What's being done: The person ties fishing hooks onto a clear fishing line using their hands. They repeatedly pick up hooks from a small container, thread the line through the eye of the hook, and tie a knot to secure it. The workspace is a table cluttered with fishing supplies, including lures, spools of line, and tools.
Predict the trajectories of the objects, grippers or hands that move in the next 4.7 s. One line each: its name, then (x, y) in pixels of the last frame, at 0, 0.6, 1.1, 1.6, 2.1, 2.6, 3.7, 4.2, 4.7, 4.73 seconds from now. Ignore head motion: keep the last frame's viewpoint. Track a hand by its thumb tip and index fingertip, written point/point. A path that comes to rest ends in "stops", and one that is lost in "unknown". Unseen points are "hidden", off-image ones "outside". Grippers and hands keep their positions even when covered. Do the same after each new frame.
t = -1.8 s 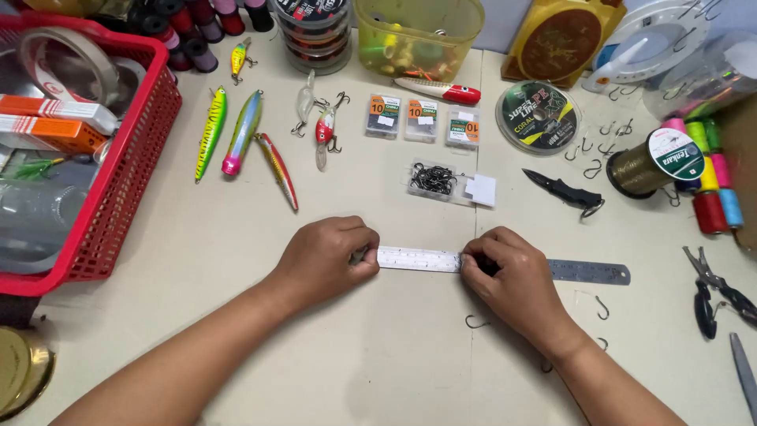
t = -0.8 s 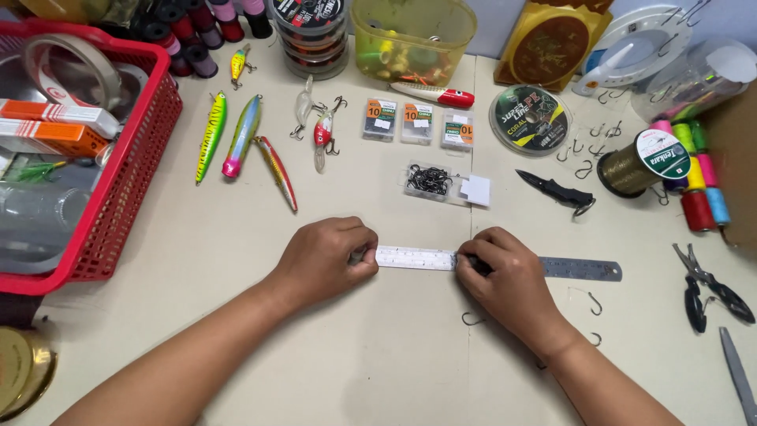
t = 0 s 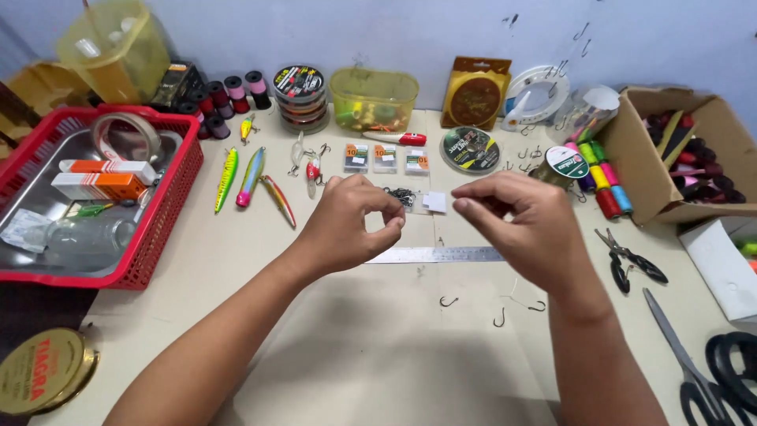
clear fishing line with tied hooks: (447, 266) (444, 265) (437, 249) (430, 253) stops
left hand: (400, 219)/(405, 216) (430, 206)/(434, 205) (429, 186)/(434, 193) (428, 192)/(433, 195) (427, 199)/(435, 202) (426, 192)/(435, 200) (422, 191)/(426, 193) (422, 203)/(427, 210) stops
right hand: (461, 202)/(452, 191) (440, 213)/(433, 205) (443, 199)/(436, 192) (431, 207)/(431, 185) (436, 209)/(437, 192) (430, 198)/(425, 195) (433, 187)/(429, 183) (428, 194)/(427, 198) (436, 197)/(433, 200) (436, 197)/(433, 199)

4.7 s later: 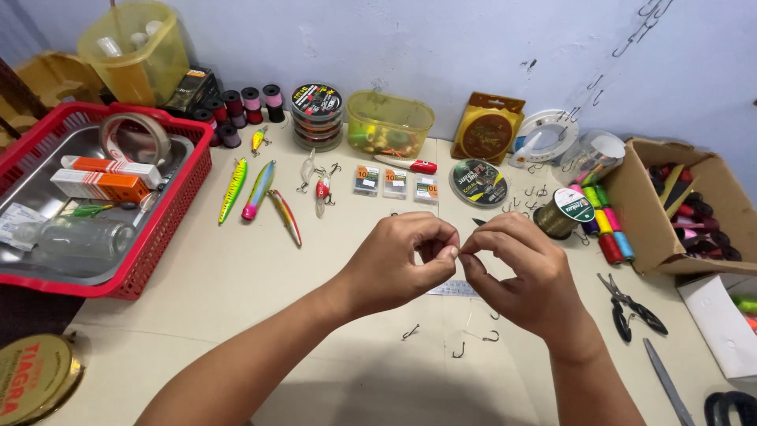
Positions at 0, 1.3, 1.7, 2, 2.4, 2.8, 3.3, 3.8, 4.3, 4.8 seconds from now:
left hand: (454, 251)/(458, 253) (449, 257)/(451, 259) (448, 245)/(451, 248) (447, 255)/(451, 260) (462, 249)/(461, 255) (464, 246)/(470, 247) (461, 239)/(473, 236) (454, 225)/(467, 226) (465, 244)/(472, 242) (465, 249)/(471, 252)
right hand: (466, 246)/(464, 249) (464, 249)/(458, 253) (467, 243)/(461, 247) (462, 254)/(461, 254) (480, 247)/(484, 249) (481, 241)/(476, 247) (478, 236)/(476, 248) (516, 221)/(516, 219) (482, 240)/(480, 239) (482, 247)/(479, 248)

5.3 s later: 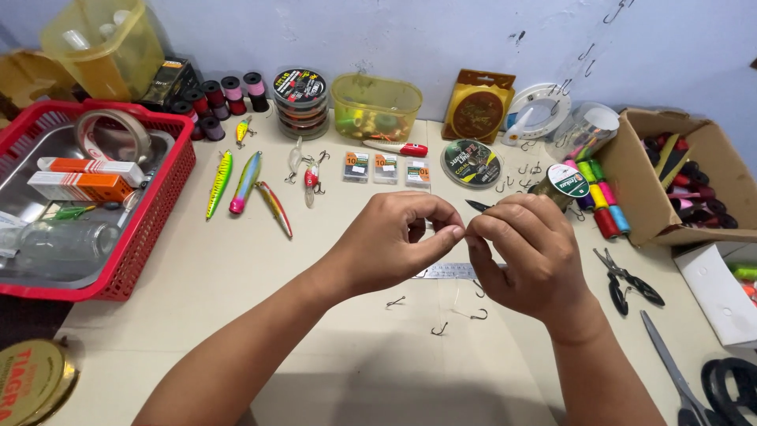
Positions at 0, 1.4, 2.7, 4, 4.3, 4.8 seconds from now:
clear fishing line with tied hooks: (450, 296) (454, 295) (454, 270) (452, 275) (447, 275) (446, 274)
left hand: (455, 228)/(462, 231) (440, 269)/(439, 273) (460, 222)/(463, 224) (453, 219)/(451, 229) (449, 217)/(450, 226) (448, 213)/(453, 219)
right hand: (472, 229)/(468, 230) (472, 376)/(446, 376) (466, 224)/(478, 218) (463, 208)/(468, 216) (463, 207)/(467, 218) (464, 202)/(469, 211)

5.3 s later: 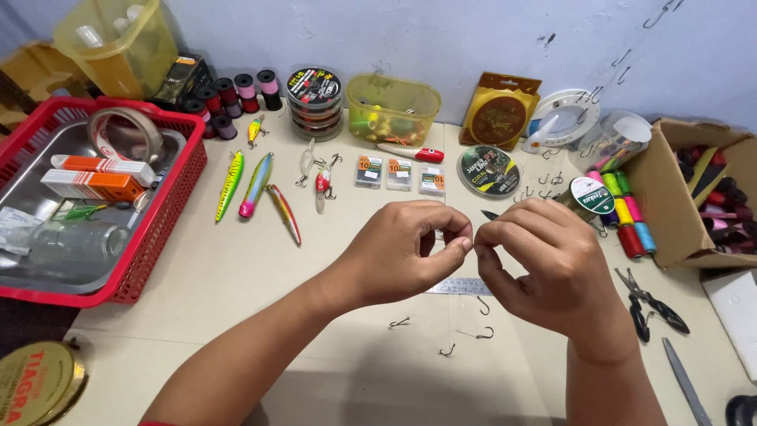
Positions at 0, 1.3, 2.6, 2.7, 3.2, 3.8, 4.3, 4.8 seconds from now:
clear fishing line with tied hooks: (457, 308) (458, 307) (402, 342) (394, 353) (405, 368) (416, 362) (419, 346) (446, 353)
left hand: (464, 244)/(466, 251) (468, 236)/(469, 243) (381, 322)/(391, 318) (377, 333)/(381, 330) (378, 343)/(376, 349) (398, 328)/(393, 336) (369, 347)/(372, 338) (372, 361)/(383, 344)
right hand: (482, 232)/(487, 245) (486, 231)/(493, 243) (391, 327)/(390, 266) (385, 338)/(387, 282) (388, 354)/(386, 298) (399, 340)/(396, 339) (427, 387)/(425, 380) (435, 421)/(421, 420)

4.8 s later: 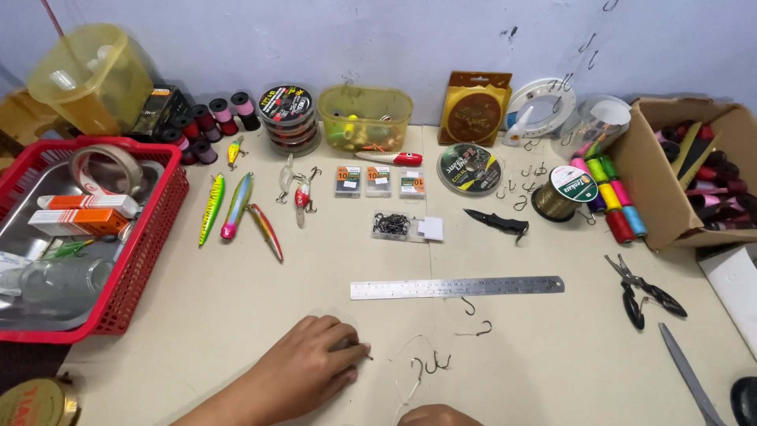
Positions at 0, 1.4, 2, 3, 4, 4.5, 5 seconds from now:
clear fishing line with tied hooks: (426, 357) (461, 338) stops
black fishing hook: hidden hidden hidden (394, 211) (391, 206) (390, 220) (390, 242)
left hand: (355, 371)/(365, 353) (389, 228)/(396, 233) (385, 208)/(391, 213) (390, 214)/(392, 213) (390, 207)/(388, 206) (388, 218)/(391, 215) (390, 238)/(394, 231)
right hand: outside (419, 410)/(409, 403) (417, 406)/(410, 402) (415, 412)/(411, 406) (414, 414)/(411, 407) (411, 414)/(412, 409) (409, 420)/(411, 411)

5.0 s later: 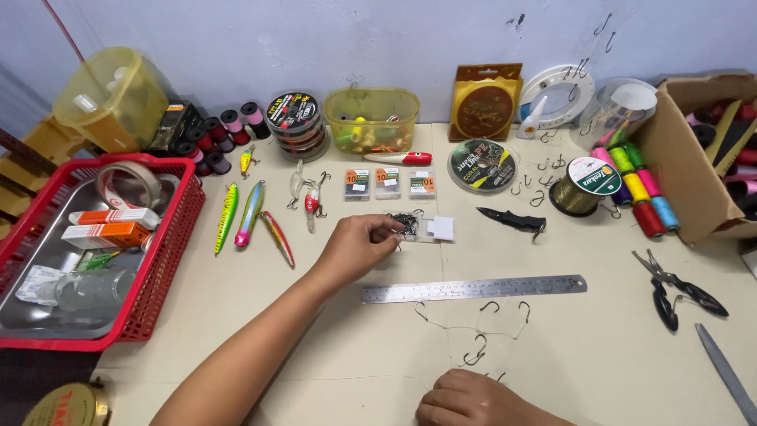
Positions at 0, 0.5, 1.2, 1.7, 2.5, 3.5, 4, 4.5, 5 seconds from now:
black fishing hook: (399, 241) (419, 212) (419, 212) (420, 212) (412, 220) (405, 223) (397, 224) hidden hidden
left hand: (399, 238)/(402, 230) (399, 218)/(409, 215) (406, 222)/(411, 217) (406, 209)/(410, 214) (405, 215)/(413, 211) (401, 216)/(404, 221) (391, 221)/(396, 224) (396, 225)/(408, 229) (399, 227)/(409, 229)
right hand: (418, 423)/(421, 414) (430, 415)/(422, 407) (436, 411)/(426, 405) (433, 410)/(425, 405) (429, 412)/(422, 407) stops

